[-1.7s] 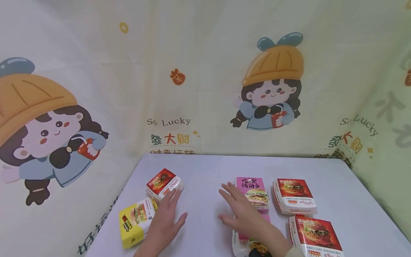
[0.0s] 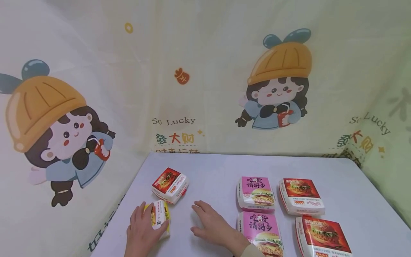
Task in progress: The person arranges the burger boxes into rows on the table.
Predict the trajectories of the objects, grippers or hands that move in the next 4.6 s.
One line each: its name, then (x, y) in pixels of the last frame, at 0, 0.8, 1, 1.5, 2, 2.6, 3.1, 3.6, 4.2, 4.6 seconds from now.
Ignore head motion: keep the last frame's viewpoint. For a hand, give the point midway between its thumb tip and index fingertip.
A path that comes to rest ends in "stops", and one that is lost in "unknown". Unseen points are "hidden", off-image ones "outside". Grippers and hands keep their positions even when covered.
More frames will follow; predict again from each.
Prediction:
yellow burger box: (153, 221) (176, 226) (183, 226) (185, 224) (186, 224) (196, 222) (202, 222) (204, 221) (207, 218) (208, 216)
left hand: (157, 217) (182, 226) (188, 228) (189, 228) (185, 228) (196, 225) (202, 224) (203, 225) (203, 223) (204, 220)
right hand: (190, 220) (193, 221) (193, 222) (192, 226) (194, 228) (196, 229) (203, 227) (203, 226) (206, 223) (209, 221)

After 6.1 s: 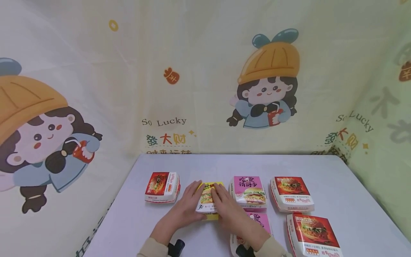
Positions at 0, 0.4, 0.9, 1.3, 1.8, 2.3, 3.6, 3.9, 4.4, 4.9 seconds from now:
left hand: (206, 203) (206, 201) (208, 198) (207, 196) (206, 193) (207, 193) (207, 197) (203, 197) (182, 190) (165, 186)
right hand: (214, 205) (215, 204) (216, 201) (216, 200) (215, 197) (215, 196) (215, 197) (211, 199) (201, 199) (189, 200)

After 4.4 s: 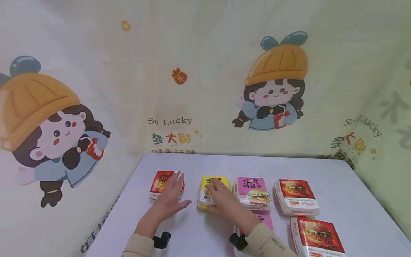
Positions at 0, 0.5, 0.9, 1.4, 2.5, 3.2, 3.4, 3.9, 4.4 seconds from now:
red and white burger box: (167, 186) (168, 186) (169, 184) (169, 186) (174, 190) (180, 196) (182, 197) (189, 203) (193, 206)
left hand: (186, 189) (170, 185) (168, 187) (168, 189) (173, 195) (179, 199) (181, 201) (186, 207) (193, 210)
right hand: (205, 198) (193, 200) (187, 197) (185, 196) (179, 194) (182, 201) (183, 203) (190, 207) (195, 209)

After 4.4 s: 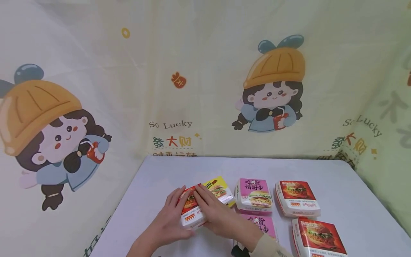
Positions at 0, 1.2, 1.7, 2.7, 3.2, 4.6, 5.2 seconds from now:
red and white burger box: (193, 208) (202, 221) (204, 229) (205, 231) (211, 233) (213, 230) (214, 230)
left hand: (193, 212) (202, 223) (205, 230) (204, 232) (213, 235) (211, 200) (211, 201)
right hand: (195, 211) (203, 225) (203, 232) (205, 236) (206, 238) (211, 237) (212, 236)

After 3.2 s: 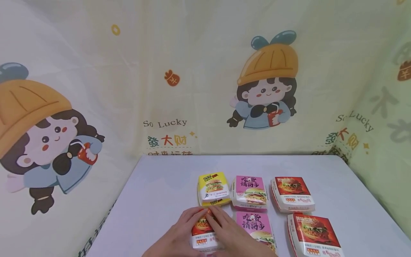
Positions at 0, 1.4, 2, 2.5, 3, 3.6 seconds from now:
left hand: (209, 233) (207, 199) (206, 199) (205, 198) (211, 199) (213, 210)
right hand: (203, 236) (207, 236) (208, 235) (208, 235) (212, 231) (213, 231)

